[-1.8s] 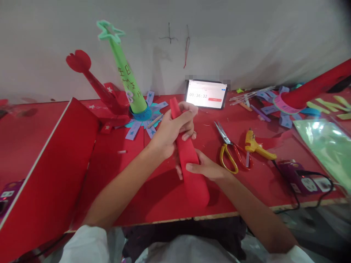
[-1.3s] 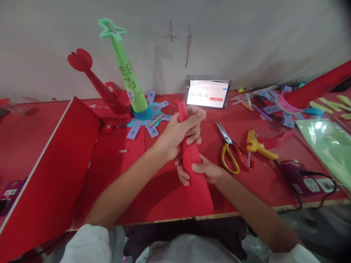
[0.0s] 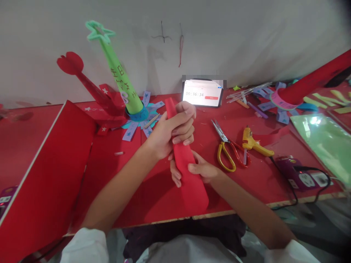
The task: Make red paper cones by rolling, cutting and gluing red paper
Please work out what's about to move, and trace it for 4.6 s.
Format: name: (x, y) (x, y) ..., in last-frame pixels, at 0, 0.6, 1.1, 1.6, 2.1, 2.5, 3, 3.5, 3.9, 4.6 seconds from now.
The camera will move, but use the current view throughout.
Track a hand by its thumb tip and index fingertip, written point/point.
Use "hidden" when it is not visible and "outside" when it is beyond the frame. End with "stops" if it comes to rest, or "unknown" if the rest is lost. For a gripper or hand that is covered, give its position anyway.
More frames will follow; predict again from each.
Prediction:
red rolled paper cone: (185, 156) (189, 164) (185, 155) (165, 142) (150, 133) (151, 135) (129, 134) (148, 131) (177, 155) (197, 152)
left hand: (200, 107)/(189, 119) (202, 111)/(192, 122) (195, 103)/(183, 115) unknown
right hand: (190, 168)/(172, 162) (201, 163)/(174, 164) (181, 162)/(176, 158) (192, 142)/(184, 148) (196, 139)/(198, 132) (196, 140)/(196, 138) (213, 130)/(204, 132) (194, 134)/(191, 136) (186, 159)/(170, 155) (193, 146)/(188, 147)

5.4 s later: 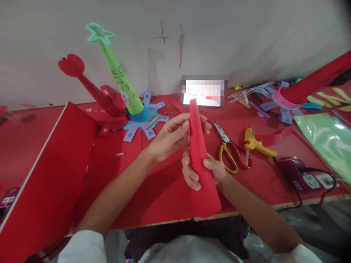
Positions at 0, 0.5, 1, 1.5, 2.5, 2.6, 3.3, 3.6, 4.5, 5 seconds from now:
red rolled paper cone: (200, 157) (198, 160) (196, 163) (191, 157) (195, 161) (196, 164) (189, 156) (188, 158) (194, 160) (196, 155)
left hand: (193, 121)/(199, 123) (203, 126)/(198, 127) (202, 122)/(202, 125) (194, 114)/(190, 119) (191, 119)/(189, 120) (192, 122)/(191, 122) (183, 108)/(180, 110) (182, 107)/(180, 106) (196, 117)/(194, 113) unknown
right hand: (204, 161)/(189, 163) (199, 163)/(185, 153) (190, 155)/(186, 158) (188, 156)/(183, 154) (185, 148)/(185, 153) (186, 147)/(186, 154) (184, 155)/(180, 150) (191, 151)/(178, 152) (194, 142)/(188, 158) (196, 139)/(188, 150)

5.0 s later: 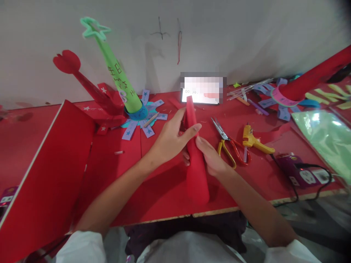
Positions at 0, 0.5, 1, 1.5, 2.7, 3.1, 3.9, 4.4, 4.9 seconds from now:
red rolled paper cone: (195, 152) (196, 150) (197, 153) (197, 153) (191, 163) (168, 146) (160, 118) stops
right hand: (194, 137)/(187, 147) (196, 136)/(186, 142) (195, 138)/(185, 141) (196, 136)/(187, 144) (189, 137)/(179, 149) (188, 134)/(183, 141) (198, 137)/(201, 138) (198, 136)/(203, 133) (193, 142)/(195, 132)

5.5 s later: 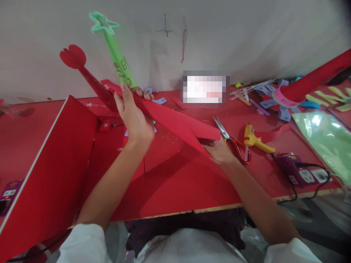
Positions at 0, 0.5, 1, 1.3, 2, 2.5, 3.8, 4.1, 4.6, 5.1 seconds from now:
red rolled paper cone: (166, 118) (166, 120) (166, 120) (166, 121) (164, 121) (156, 120) (193, 143) (194, 144) (195, 144) (197, 146)
left hand: (122, 76)/(130, 90) (123, 77)/(130, 89) (126, 77)/(132, 89) (127, 79)/(132, 90) (126, 81)/(131, 90) (122, 78)/(125, 84) (182, 102)/(186, 110) (190, 109)/(185, 111) (188, 112)/(181, 119) (195, 105)/(185, 119)
right hand: (192, 146)/(193, 133) (191, 149)/(188, 136) (190, 151)/(186, 137) (189, 152)/(188, 135) (190, 151)/(185, 136) (224, 140)/(208, 147) (191, 137)/(188, 135) (192, 138)/(189, 137) (193, 138)/(189, 135) (196, 140)/(188, 137)

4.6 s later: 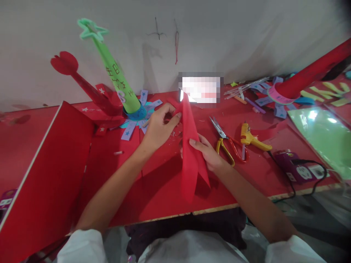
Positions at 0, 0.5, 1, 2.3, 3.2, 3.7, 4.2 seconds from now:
red rolled paper cone: (190, 146) (192, 148) (191, 155) (168, 142) (152, 107) (150, 116) (148, 111)
left hand: (182, 114)/(175, 121) (186, 107)/(178, 121) (190, 115)/(182, 114) (168, 84)/(157, 110) (173, 85)/(155, 115) (146, 66)/(148, 112) (133, 48)/(139, 100)
right hand: (188, 140)/(185, 137) (190, 142)/(184, 139) (191, 147)/(178, 150) (165, 161)/(163, 133) (155, 134)/(160, 131) (164, 125)/(164, 121) (159, 134)/(153, 116)

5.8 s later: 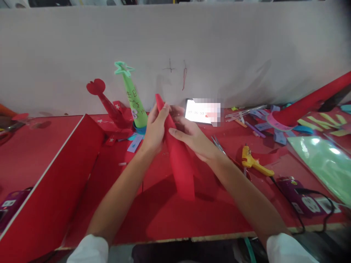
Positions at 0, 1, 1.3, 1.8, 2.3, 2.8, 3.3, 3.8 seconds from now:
red rolled paper cone: (175, 148) (149, 141) (152, 140) (171, 147) (177, 147) (178, 147) (180, 141) (181, 136)
left hand: (170, 102)/(170, 112) (145, 93)/(146, 103) (146, 92)/(147, 103) (176, 106)/(174, 115) (182, 111)/(180, 120) (182, 110)/(180, 120) (177, 103)/(183, 111) (184, 113)/(181, 114)
right hand: (166, 130)/(166, 125) (150, 156)/(148, 147) (159, 141)/(154, 136) (170, 126)/(170, 124) (175, 121)/(175, 122) (175, 121)/(175, 123) (181, 116)/(180, 118) (184, 114)/(187, 115)

